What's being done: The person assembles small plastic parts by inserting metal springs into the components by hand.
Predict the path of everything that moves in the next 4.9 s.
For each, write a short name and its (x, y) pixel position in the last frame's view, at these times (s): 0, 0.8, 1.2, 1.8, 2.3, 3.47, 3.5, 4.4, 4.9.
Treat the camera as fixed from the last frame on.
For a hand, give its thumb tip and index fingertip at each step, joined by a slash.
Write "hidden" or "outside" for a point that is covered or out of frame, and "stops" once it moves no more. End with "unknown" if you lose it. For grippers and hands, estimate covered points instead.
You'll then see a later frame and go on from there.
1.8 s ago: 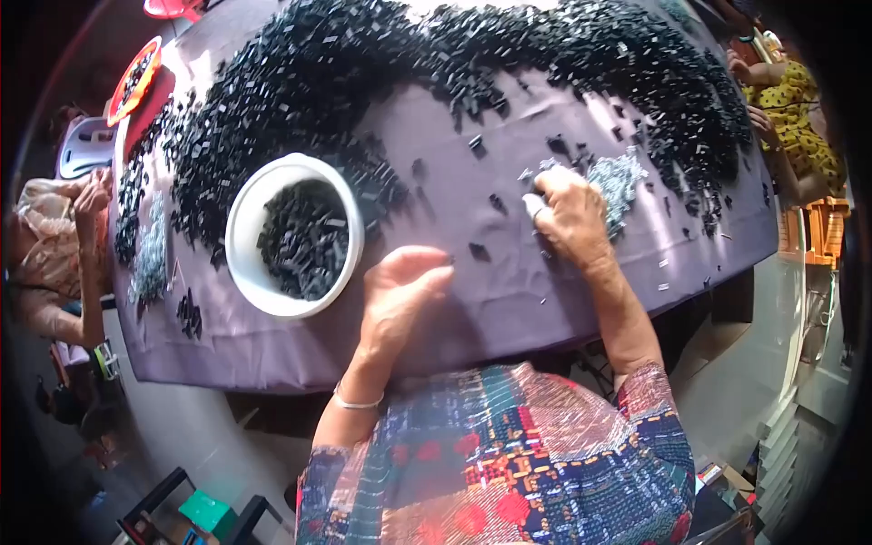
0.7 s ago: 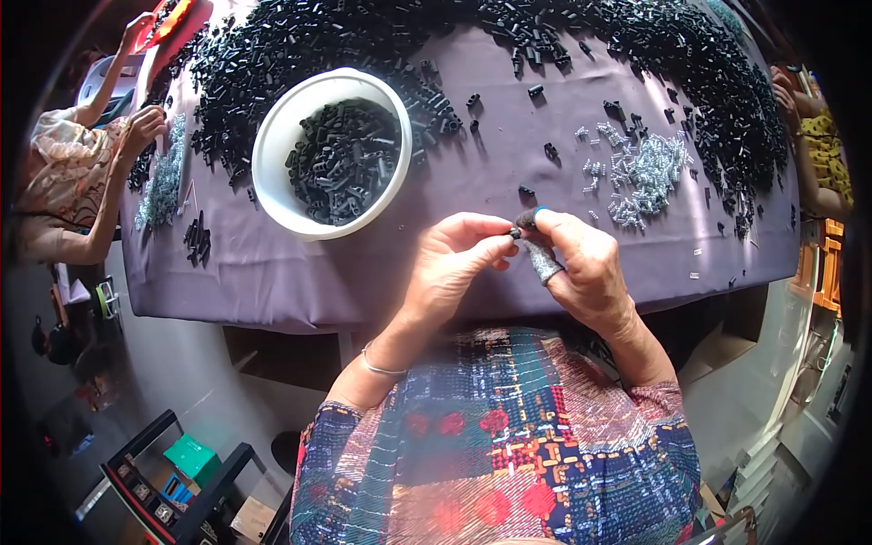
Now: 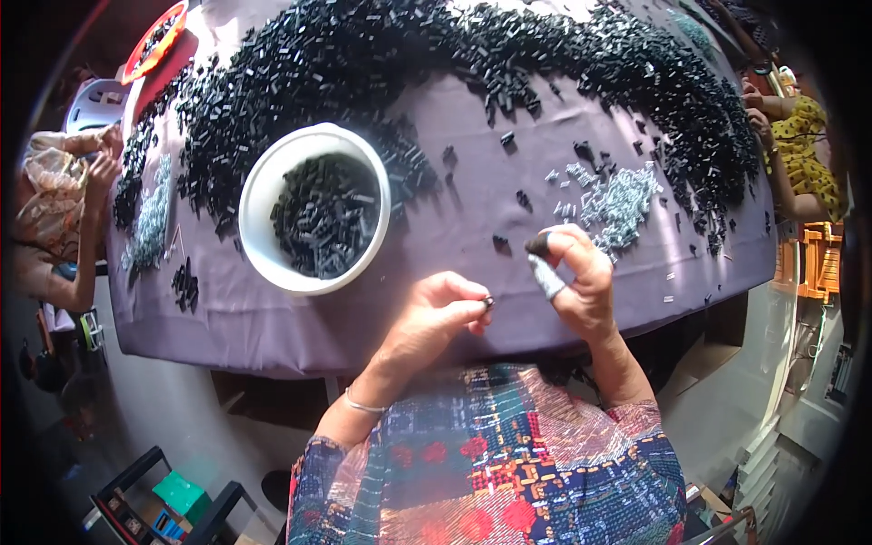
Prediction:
black plastic housing: (488, 301) (494, 285) (496, 287) (499, 287) (490, 266) (491, 268) (491, 268) (488, 272) (488, 263)
small black plastic part: (501, 245) (459, 226) stops
black plastic insert: (507, 139) (507, 139) (507, 139) (488, 135) (509, 237) (496, 269) (496, 268) (489, 273) (489, 262)
left hand: (481, 306)/(477, 297) (486, 291)/(484, 282) (486, 293)/(485, 284) (490, 293)/(489, 284) (478, 272)/(480, 264) (485, 279)/(482, 266) (484, 279)/(481, 266) (481, 281)/(479, 273) (475, 271)/(475, 261)
right hand: (532, 269)/(537, 246) (472, 237)/(467, 215) (512, 135)/(516, 123) (491, 153)/(495, 144) (519, 225)/(513, 218) (501, 274)/(509, 261) (499, 275)/(508, 262) (498, 283)/(499, 269) (495, 285)/(492, 252)

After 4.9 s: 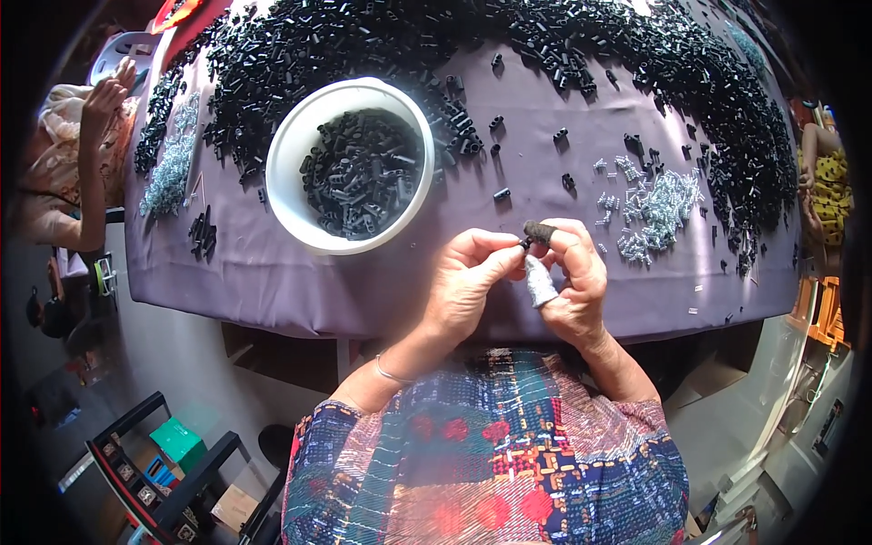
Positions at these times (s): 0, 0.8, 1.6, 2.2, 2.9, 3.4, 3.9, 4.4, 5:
left hand: (510, 250)/(511, 240) (517, 240)/(529, 236) (525, 245)/(534, 249) (509, 248)/(519, 255) (519, 262)/(523, 265) (362, 175)/(341, 145) (500, 205)/(503, 192) (510, 223)/(512, 215) (560, 195)/(570, 176)
right hand: (528, 268)/(531, 233) (526, 263)/(544, 228) (521, 277)/(541, 237) (514, 276)/(541, 248) (508, 283)/(535, 259) (547, 246)/(555, 221) (556, 244)/(564, 225) (610, 111)/(610, 95) (564, 75)/(569, 57)

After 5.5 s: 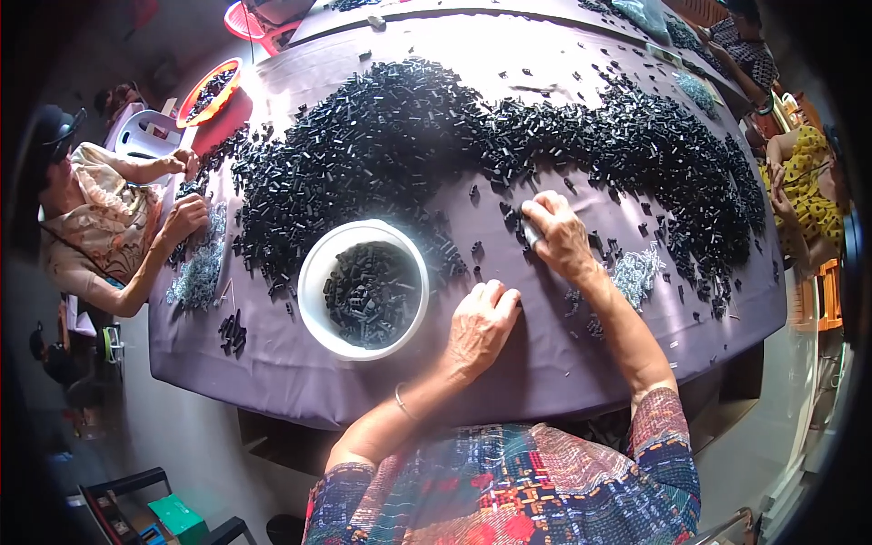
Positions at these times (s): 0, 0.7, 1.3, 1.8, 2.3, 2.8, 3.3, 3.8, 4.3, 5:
bunch of black plastic parts: (519, 225) (525, 283) (506, 268) (526, 296) (512, 298) (528, 303) (510, 321) (520, 299) stops
left hand: (514, 314)/(515, 299) (499, 333)/(501, 320) (502, 345)/(502, 326) (490, 355)/(496, 335) (485, 360)/(493, 339) (478, 365)/(483, 348) (482, 362)/(489, 345) (478, 373)/(481, 357) (480, 353)/(479, 334) (477, 366)/(478, 347)
right hand: (531, 227)/(524, 210) (550, 240)/(546, 226) (510, 271)/(505, 251) (554, 307)/(552, 287) (531, 317)/(522, 301) (562, 316)/(562, 298) (522, 327)/(518, 314) (538, 322)/(532, 307) (551, 319)/(549, 303) (525, 309)/(527, 307)

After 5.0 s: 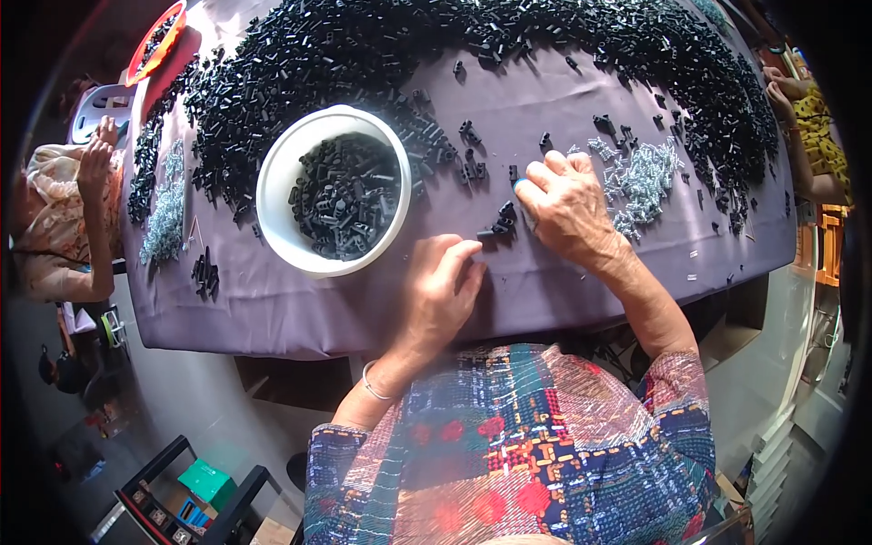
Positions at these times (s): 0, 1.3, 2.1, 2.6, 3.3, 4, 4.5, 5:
black plastic insert: hidden hidden hidden hidden hidden (534, 240) (529, 263) (524, 258)
left hand: (477, 269)/(476, 247) (497, 278)/(499, 258) (497, 269)/(505, 255) (503, 279)/(509, 269) (503, 277)/(508, 265) (504, 269)/(507, 254) (512, 278)/(513, 260) (511, 274)/(509, 261)
right hand: (528, 201)/(531, 198) (533, 274)/(525, 238) (551, 264)/(549, 239) (562, 182)/(559, 159) (541, 186)/(543, 172) (539, 239)/(535, 223) (541, 274)/(543, 250) (540, 268)/(535, 254)

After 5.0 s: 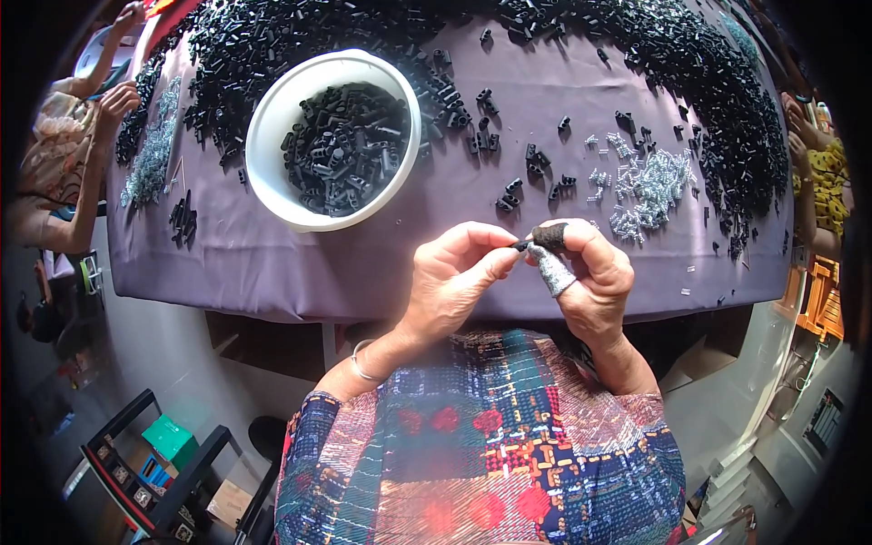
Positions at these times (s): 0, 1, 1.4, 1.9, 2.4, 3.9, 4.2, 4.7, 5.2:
black plastic housing: (519, 245) (509, 239) (513, 228) (518, 221) (519, 231) hidden hidden hidden hidden
black plastic insert: (527, 241) (515, 238) (519, 226) (524, 217) (523, 224) hidden hidden hidden hidden
left hand: (511, 256)/(511, 242) (502, 246)/(503, 236) (507, 237)/(507, 226) (507, 229)/(512, 221) (502, 226)/(509, 225) (430, 240)/(422, 227) (367, 178)/(359, 154) (499, 214)/(499, 188) (479, 210)/(482, 191)
right hand: (542, 255)/(540, 239) (530, 259)/(529, 241) (530, 250)/(533, 225) (517, 251)/(538, 203) (515, 253)/(530, 214) (552, 232)/(561, 211) (580, 201)/(583, 187) (553, 201)/(555, 185) (526, 177)/(541, 169)

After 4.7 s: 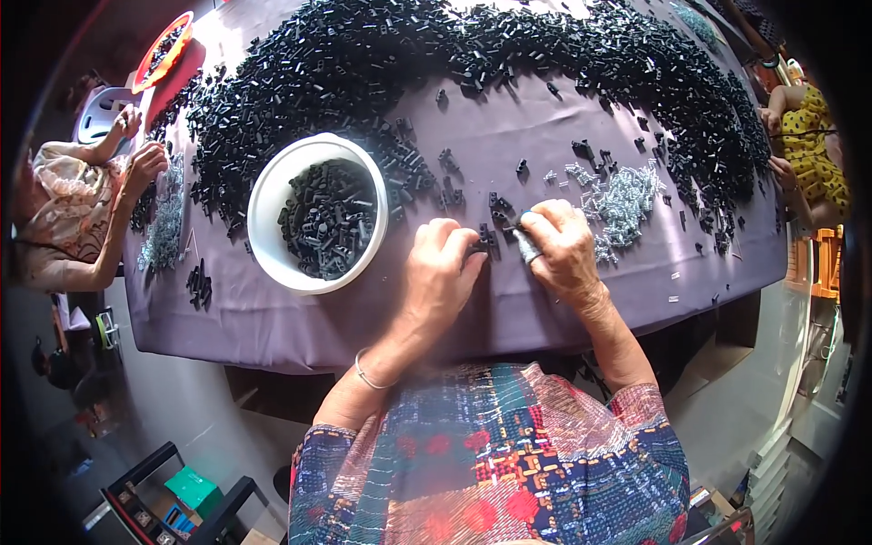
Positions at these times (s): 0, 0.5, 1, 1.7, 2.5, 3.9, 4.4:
black plastic housing: hidden hidden (493, 254) (478, 274) (480, 280) (496, 297) (489, 293)
left hand: (477, 259)/(472, 235) (459, 258)/(457, 241) (485, 269)/(492, 254) (471, 289)/(474, 271) (475, 294)/(475, 277) (491, 308)/(489, 291) (478, 300)/(484, 289)
right hand: (526, 238)/(524, 223) (499, 221)/(511, 211) (491, 281)/(509, 254) (565, 219)/(576, 203) (557, 224)/(560, 209) (527, 308)/(505, 275) (509, 317)/(506, 280)

